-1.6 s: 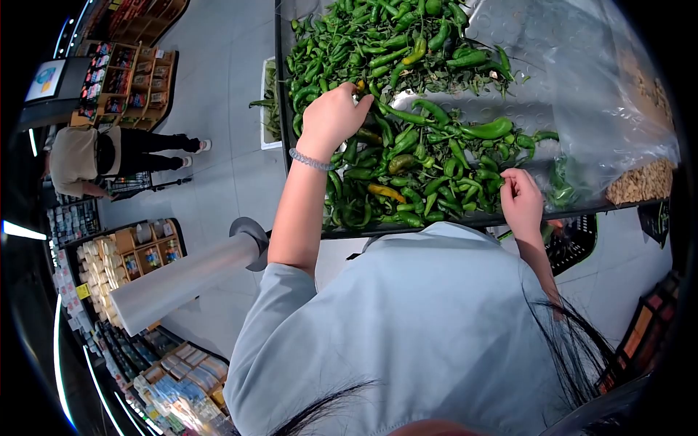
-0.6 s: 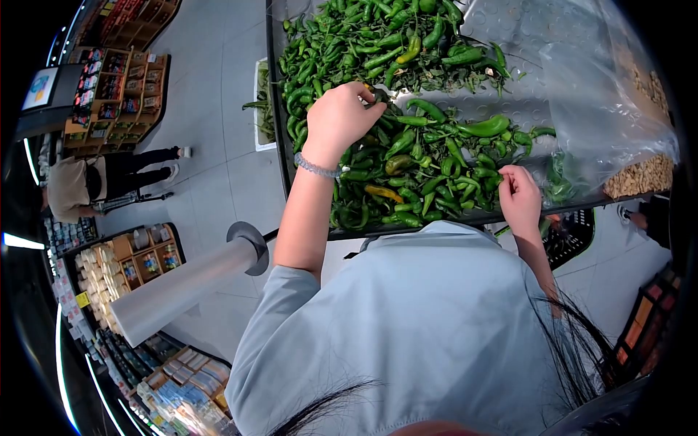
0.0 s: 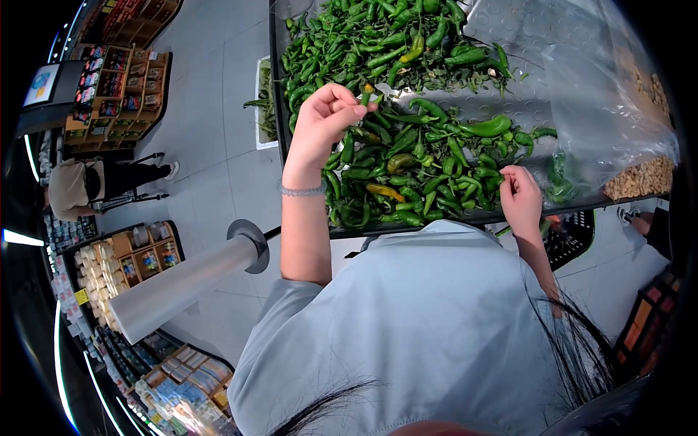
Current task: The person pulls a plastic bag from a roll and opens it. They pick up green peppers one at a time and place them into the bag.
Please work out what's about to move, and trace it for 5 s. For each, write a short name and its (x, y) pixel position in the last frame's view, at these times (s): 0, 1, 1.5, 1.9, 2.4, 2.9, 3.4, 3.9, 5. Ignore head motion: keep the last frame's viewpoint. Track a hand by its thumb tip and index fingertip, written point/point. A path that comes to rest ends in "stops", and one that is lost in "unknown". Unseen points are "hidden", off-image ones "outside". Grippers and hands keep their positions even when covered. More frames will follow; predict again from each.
left hand: (363, 109)/(357, 104) (358, 50)/(346, 41) outside (418, 47)/(408, 24) (392, 72)/(363, 45) (410, 52)/(375, 17) (449, 6)/outside (415, 29)/(408, 17) (327, 22)/(308, 31)

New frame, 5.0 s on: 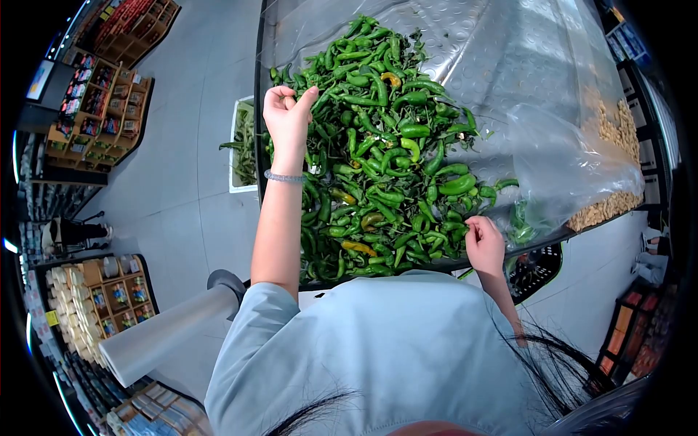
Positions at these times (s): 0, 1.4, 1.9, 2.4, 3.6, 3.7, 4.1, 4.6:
left hand: (314, 86)/(296, 93) (331, 103)/(325, 98) (339, 118)/(337, 104) (352, 129)/(341, 106) (354, 59)/(345, 52) (359, 59)/(348, 57) (353, 45)/(335, 48) (356, 34)/(356, 36)

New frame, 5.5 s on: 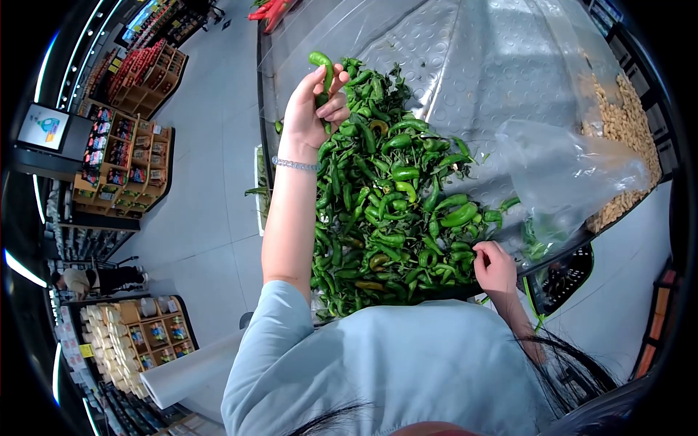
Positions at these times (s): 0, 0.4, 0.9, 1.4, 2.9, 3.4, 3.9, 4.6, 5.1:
clear plastic bag: (565, 183) (565, 183) (565, 183) (565, 183) (565, 183) (565, 183) (565, 183) (555, 199) (571, 250)
curved green pepper: (326, 76) (334, 92) (325, 93) (344, 76) hidden hidden (311, 109) (542, 156) (554, 250)
short green pepper: hidden hidden hidden hidden hidden (329, 93) (322, 74) hidden hidden
left hand: (321, 70)/(335, 70) (320, 77)/(342, 74) (324, 69)/(322, 61) (363, 84)/(350, 76) (318, 87)/(317, 96) (340, 96)/(328, 92) (308, 71)/(323, 68) (552, 167)/(545, 157) (567, 241)/(552, 235)
right hand: (481, 253)/(479, 249) (481, 254)/(478, 250) (481, 254)/(479, 250) (481, 253)/(479, 249) (480, 252)/(479, 248) (481, 253)/(479, 249) (481, 253)/(479, 249) (591, 159)/(596, 143) (623, 227)/(624, 222)

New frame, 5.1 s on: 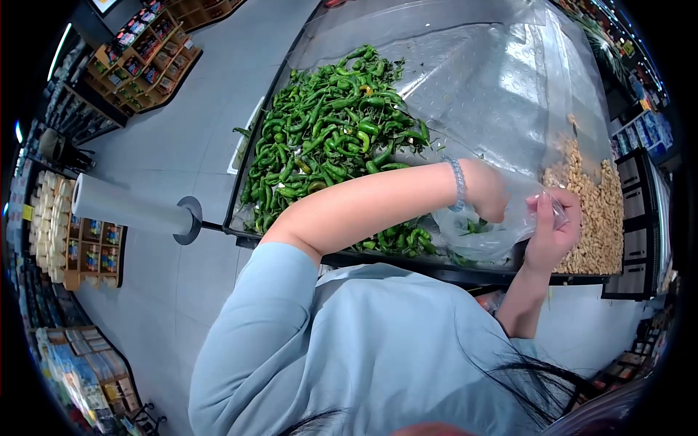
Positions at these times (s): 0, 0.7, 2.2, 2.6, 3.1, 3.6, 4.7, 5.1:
clear plastic bag: (491, 223) (478, 181) (455, 189) (452, 186) (450, 186) (449, 188) (423, 179) (376, 169)
handful of green peppers: hidden hidden (360, 86) (361, 133) (362, 143) (367, 141) hidden hidden
left hand: (490, 221)/(477, 214) (383, 45)/(385, 35) (371, 63)/(380, 72) (351, 97)/(387, 105) (355, 109)/(383, 116) (342, 102)/(386, 110) (471, 227)/(475, 218) (311, 68)/(308, 65)
right hand: (543, 195)/(545, 192) (560, 210)/(567, 202) (506, 199)/(510, 191) (505, 205)/(509, 196) (505, 210)/(512, 201) (500, 209)/(505, 200) (520, 198)/(519, 185) (519, 208)/(530, 188)

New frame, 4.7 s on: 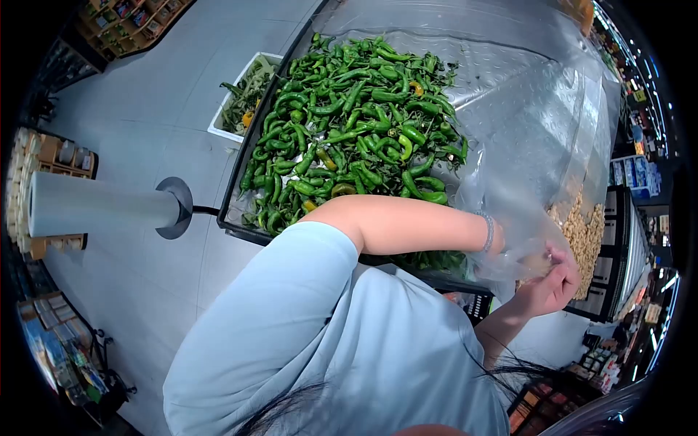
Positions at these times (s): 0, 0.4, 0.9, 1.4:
clear plastic bag: (496, 240) (448, 212) stops
left hand: (490, 258)/(492, 247) (369, 47)/(362, 41) (347, 50)/(328, 49) (319, 31)/(313, 35)
right hand: (562, 274)/(561, 257) (548, 267)/(554, 242) (538, 254)/(547, 233) (445, 222)/(461, 169)

